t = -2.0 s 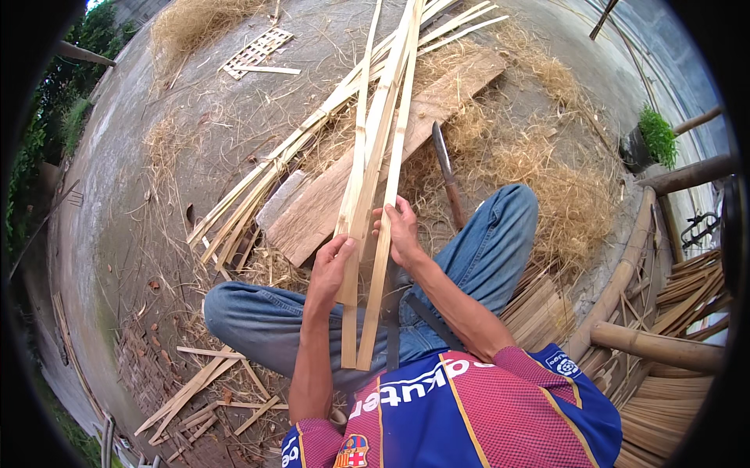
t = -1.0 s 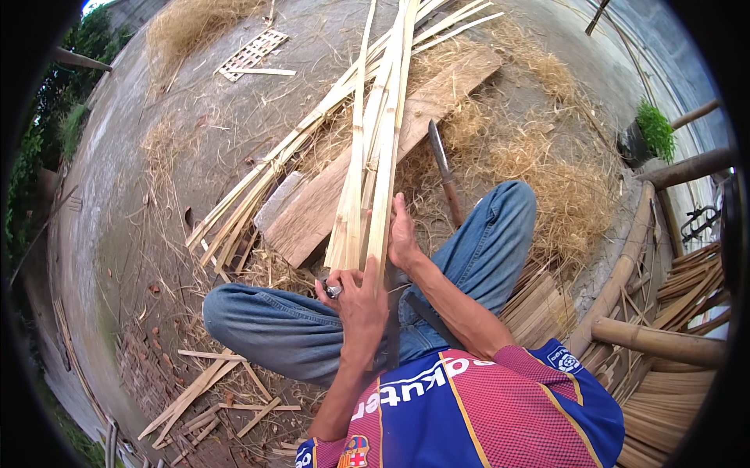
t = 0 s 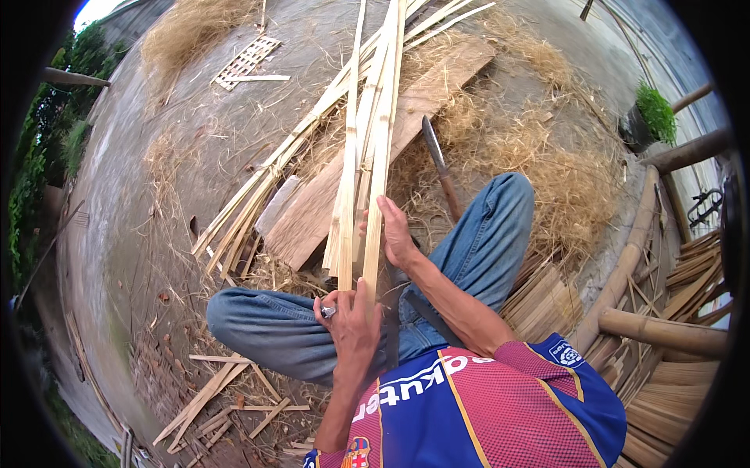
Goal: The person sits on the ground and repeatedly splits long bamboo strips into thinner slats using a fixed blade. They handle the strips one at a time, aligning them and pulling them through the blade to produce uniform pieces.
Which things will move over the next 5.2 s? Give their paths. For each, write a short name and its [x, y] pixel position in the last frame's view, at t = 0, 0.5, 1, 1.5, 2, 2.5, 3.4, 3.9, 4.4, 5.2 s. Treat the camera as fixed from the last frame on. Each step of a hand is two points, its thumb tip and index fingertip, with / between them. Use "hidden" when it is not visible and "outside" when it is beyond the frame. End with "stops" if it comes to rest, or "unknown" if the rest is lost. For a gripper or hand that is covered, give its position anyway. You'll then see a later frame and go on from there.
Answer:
long flat bamboo strip: [380, 175] [383, 181] [391, 179] [388, 179] [386, 162] [382, 171] [387, 188] [388, 180] [383, 177] [389, 192]
long flat bamboo strip: [349, 175] [348, 185] [360, 181] [384, 185] hidden hidden hidden hidden hidden hidden
left hand: [379, 307]/[363, 282] [376, 307]/[350, 279] [369, 284]/[352, 261] [379, 284]/[366, 259] [390, 287]/[368, 260] [386, 274]/[373, 254] [378, 227]/[400, 232] [380, 226]/[401, 232] [383, 236]/[394, 256] [240, 369]/[248, 361]
right hand: [380, 198]/[370, 202] [380, 195]/[375, 196] [387, 193]/[384, 194] [394, 189]/[380, 189] [380, 190]/[376, 195] [381, 176]/[375, 180] [405, 260]/[394, 272] [395, 285]/[399, 279] [411, 211]/[406, 209] [393, 209]/[384, 219]

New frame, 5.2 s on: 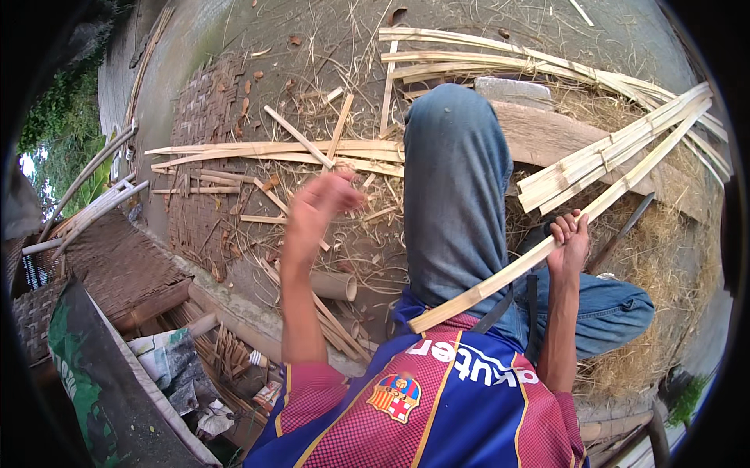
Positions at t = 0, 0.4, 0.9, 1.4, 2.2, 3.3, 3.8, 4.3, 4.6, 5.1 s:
long flat bamboo strip: [602, 204] [594, 207] [593, 209] [599, 200] [625, 195] stops
machete with wooden handle: [622, 232] [622, 232] [622, 232] [622, 232] [622, 232] [622, 232] [623, 224] [574, 168] [566, 161] [565, 140]
thin bamboo sliver: hidden hidden hidden [182, 73] [557, 95] [556, 129] [489, 109] [492, 113] [486, 115] [486, 117]
left hand: [343, 180]/[353, 177] [326, 238]/[325, 239] [312, 239]/[311, 239] [111, 87]/[114, 75] [495, 46]/[499, 44] [518, 56]/[533, 60] [502, 7]/[514, 17] [486, 3]/[498, 17] [481, 6]/[493, 19] [480, 4]/[494, 17]
right hand: [588, 214]/[577, 211] [586, 212]/[576, 210] [585, 213]/[575, 209] [583, 213]/[568, 204] [621, 159]/[609, 145] [572, 194]/[560, 186] [610, 229]/[620, 238] [590, 204]/[599, 206] [580, 187]/[591, 193] [579, 180]/[590, 184]

